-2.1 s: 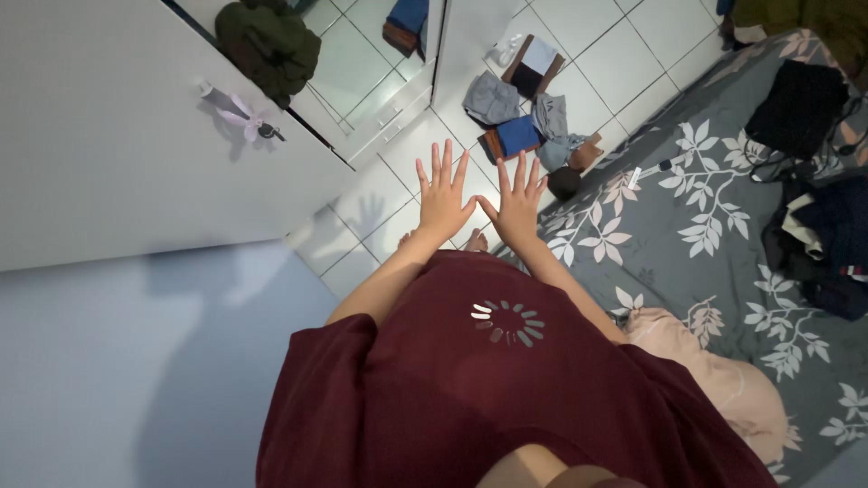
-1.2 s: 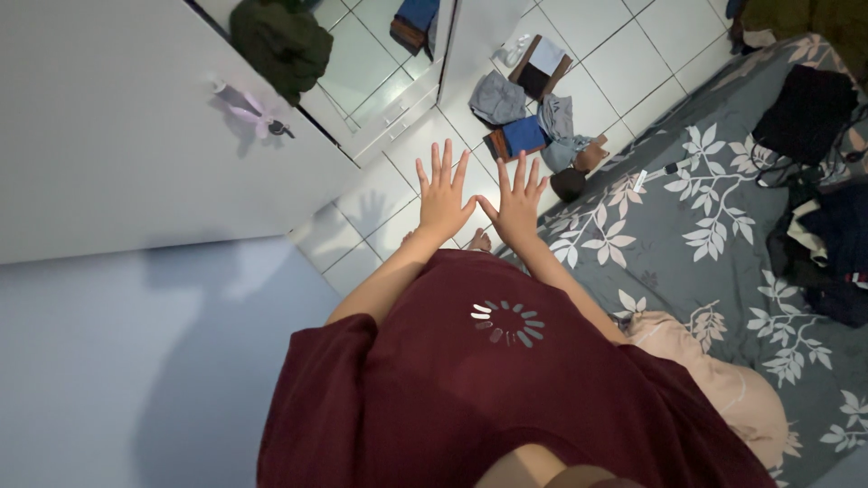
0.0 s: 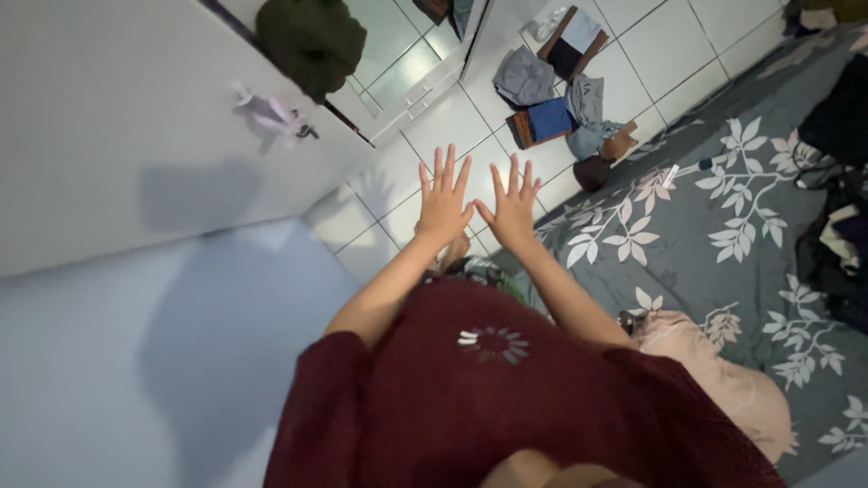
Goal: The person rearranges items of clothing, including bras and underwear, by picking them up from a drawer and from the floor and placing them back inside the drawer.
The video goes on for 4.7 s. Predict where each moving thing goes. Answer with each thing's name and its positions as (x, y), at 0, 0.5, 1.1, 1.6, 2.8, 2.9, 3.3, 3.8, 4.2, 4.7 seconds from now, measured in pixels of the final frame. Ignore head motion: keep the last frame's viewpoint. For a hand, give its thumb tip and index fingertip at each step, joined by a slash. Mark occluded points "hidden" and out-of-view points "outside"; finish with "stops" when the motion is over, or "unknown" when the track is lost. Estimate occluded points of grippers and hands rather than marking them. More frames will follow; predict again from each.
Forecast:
white-fronted wooden drawer: (419, 104) (419, 104) outside (339, 134) (374, 218) stops
pale lavender-blue underwear: hidden hidden hidden (393, 20) (416, 74) (415, 79) (465, 64) (573, 190) (467, 226) (467, 226)
gray underwear: hidden hidden hidden hidden (407, 160) (407, 160) (407, 160) (395, 129) (399, 140) (371, 128)
left hand: (475, 205)/(467, 157) (408, 134)/(397, 85) outside (370, 129)/(368, 85) (395, 109)/(388, 85) (408, 109)/(398, 81) (417, 144)/(410, 111) (395, 110)/(402, 72) (400, 109)/(417, 73) (388, 45)/(371, 15)
right hand: (474, 203)/(492, 166) (425, 149)/(417, 110) (357, 31)/outside (399, 136)/(397, 102) (435, 95)/(432, 63) (422, 109)/(414, 61) (483, 40)/(473, 29) (600, 179)/(597, 170) (521, 131)/(535, 108) (433, 169)/(427, 160)

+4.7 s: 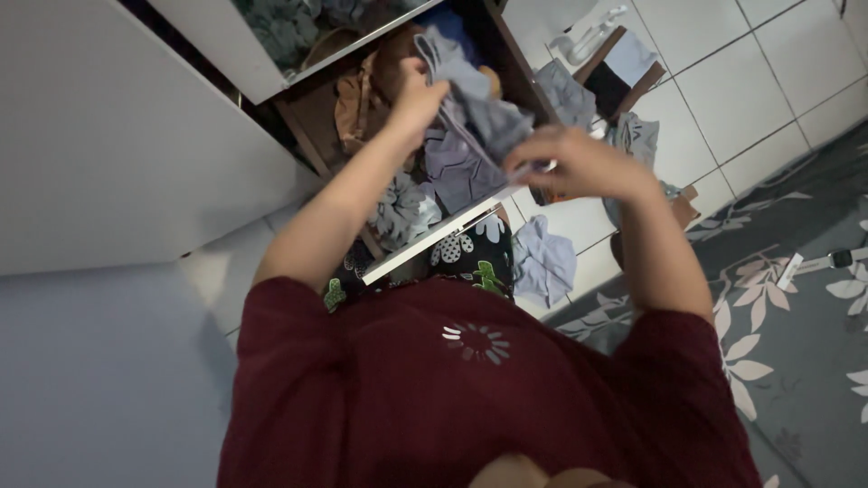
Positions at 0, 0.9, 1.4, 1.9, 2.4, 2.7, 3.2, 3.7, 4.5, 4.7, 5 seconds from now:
gray underwear: (477, 106) (497, 110) (524, 104) (563, 99) (574, 67) (590, 76) (557, 87) (573, 90) (515, 107) (485, 144) (492, 148)
lilac underwear: (458, 169) (458, 169) (458, 169) (458, 169) (495, 160) (497, 159) (494, 161) (481, 167) (478, 97) stops
left hand: (449, 84)/(433, 59) (455, 68)/(451, 67) (477, 155)/(483, 142) (491, 137)/(496, 95) (501, 148)/(529, 118) (483, 153)/(488, 152) (486, 150)/(501, 116) (462, 180)/(475, 145) (474, 133)/(475, 76) (455, 115)/(457, 98) (468, 148)/(467, 123)
right hand: (513, 185)/(506, 175) (513, 67)/(512, 47) (546, 56)/(547, 31) (595, 60)/(592, 48) (631, 21)/(639, 6) (636, 28)/(638, 16) (598, 48)/(597, 22) (613, 46)/(611, 24) (545, 69)/(538, 52) (513, 112)/(503, 93) (518, 117)/(500, 92)

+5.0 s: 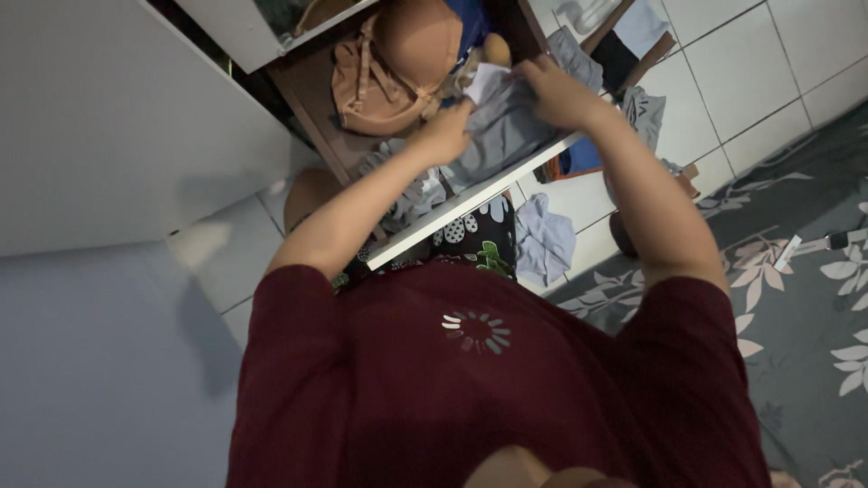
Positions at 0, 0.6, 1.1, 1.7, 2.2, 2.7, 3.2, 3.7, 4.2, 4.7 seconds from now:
tan padded bra: (397, 62) (404, 61) (404, 50) (433, 33) (427, 40) (447, 17) (436, 27) (449, 38) (445, 38) outside
left hand: (472, 134)/(472, 107) (409, 130)/(403, 91) (447, 72)/(451, 54) (451, 70)/(413, 2) (404, 52)/(386, 51) (407, 41)/(413, 54) (467, 65)/outside (416, 48)/(375, 21) (421, 6)/(409, 20) (413, 79)/(403, 57)
right hand: (526, 102)/(508, 75) (492, 98)/(486, 48) (462, 81)/(446, 45) (463, 59)/(448, 24) (459, 30)/outside (472, 17)/outside (456, 46)/outside (459, 47)/outside (447, 35)/outside (412, 178)/(403, 159)

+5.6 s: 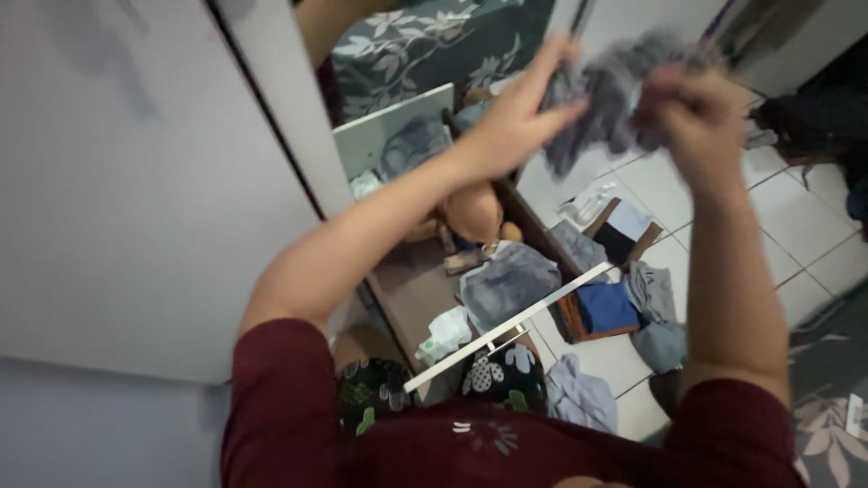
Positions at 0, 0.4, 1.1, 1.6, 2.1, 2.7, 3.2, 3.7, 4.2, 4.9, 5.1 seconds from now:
white-fronted wooden drawer: (505, 328) (505, 328) (505, 328) (505, 328) (505, 328) (505, 328) (505, 328) (505, 328) (510, 300) (514, 301) (499, 300)
folded blue garment: (606, 306) (606, 306) (606, 306) (606, 306) (580, 256) (568, 246) (665, 231) (504, 243) (409, 288) (356, 328) (374, 328)
folded orange garment: (574, 317) (574, 317) (574, 317) (574, 317) (574, 317) (573, 204) (686, 160) (429, 262) (330, 317) (409, 280) (425, 272)
folded charcoal garment: hidden hidden hidden (551, 261) (551, 261) (539, 242) (632, 221) (409, 274) hidden hidden hidden
left hand: (576, 107)/(570, 48) outside unknown
right hand: (660, 104)/(650, 97) outside unknown

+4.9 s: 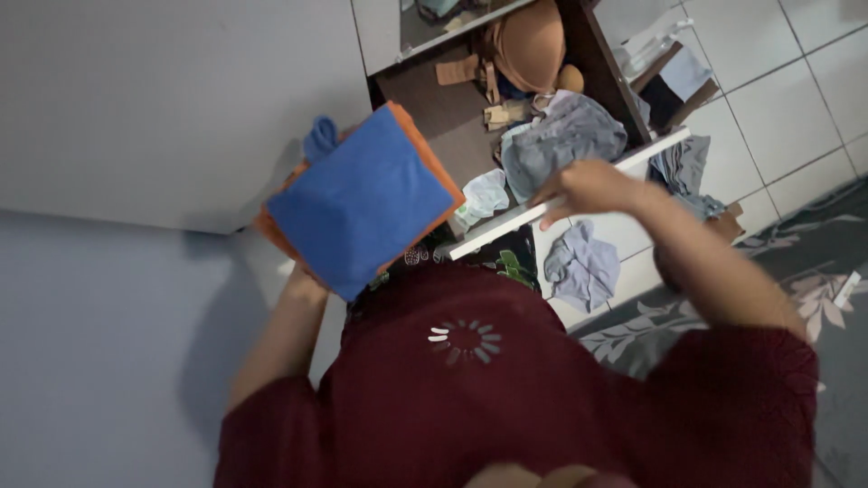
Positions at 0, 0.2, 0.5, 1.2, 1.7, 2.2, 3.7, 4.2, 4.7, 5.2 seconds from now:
tan padded bra: (525, 46) (525, 46) (542, 34) (496, 15) stops
folded blue garment: (359, 201) (380, 203) (385, 203) (478, 119) (563, 66) hidden hidden hidden (602, 84) (541, 95)
folded orange garment: (427, 156) (447, 149) (448, 142) (420, 141) (518, 63) (542, 59) outside outside (565, 51) (514, 89)
folded gray garment: hidden hidden hidden (386, 145) (491, 88) (489, 91) (608, 66) (576, 78) (530, 50) (486, 79)
folded charcoal garment: hidden hidden hidden (379, 153) (474, 140) (451, 139) (407, 92) (405, 96) (422, 76) (422, 76)
left hand: (265, 181)/(290, 149) (281, 183)/(305, 152) (286, 180)/(312, 151) (410, 95)/(451, 88) (461, 82)/(496, 97) (452, 109)/(483, 118) (463, 155)/(457, 93) (463, 132)/(444, 66) (557, 155)/(522, 79) (502, 143)/(504, 149)
right hand: (540, 223)/(532, 203) (492, 130)/(480, 107) (491, 82)/(475, 65) (513, 209)/(478, 132) (549, 126)/(545, 117) (539, 126)/(537, 104) (657, 93)/(652, 68) (627, 109)/(630, 83) (552, 127)/(564, 108) (504, 157)/(532, 112)

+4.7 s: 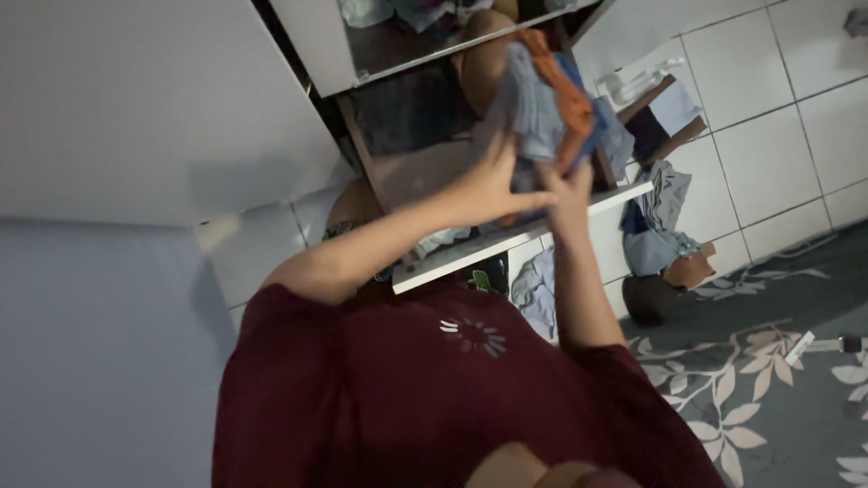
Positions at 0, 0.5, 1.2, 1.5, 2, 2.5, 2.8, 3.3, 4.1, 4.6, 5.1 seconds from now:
folded blue garment: (594, 125) (536, 128) (626, 161) (640, 162) (639, 149) (613, 144) (605, 145) (508, 113) (541, 107) (568, 116) (560, 121)
folded orange garment: (563, 98) (509, 123) (558, 130) (572, 128) (565, 128) (545, 132) (541, 137) (459, 109) (446, 141) (428, 103) (426, 104)
folded gray garment: (532, 106) (486, 127) (408, 139) (420, 111) (419, 118) (440, 101) (431, 94) (411, 104) (411, 104) hidden hidden
left hand: (546, 190)/(519, 112) (494, 170)/(495, 174) (370, 124)/(407, 111) (387, 108)/(400, 90) (449, 132)/(452, 98) (441, 100)/(433, 58) (451, 138)/(445, 79) (494, 179)/(494, 152) (418, 133)/(451, 122) (402, 119)/(415, 103) (440, 105)/(443, 99)
right hand: (543, 159)/(556, 141) (494, 184)/(525, 143) (594, 160)/(585, 155) (608, 159)/(610, 144) (606, 151)/(600, 140) (582, 153)/(592, 131) (575, 157)/(589, 134) (488, 176)/(518, 132) (559, 115)/(554, 103) (599, 131)/(595, 111) (588, 134)/(582, 118)

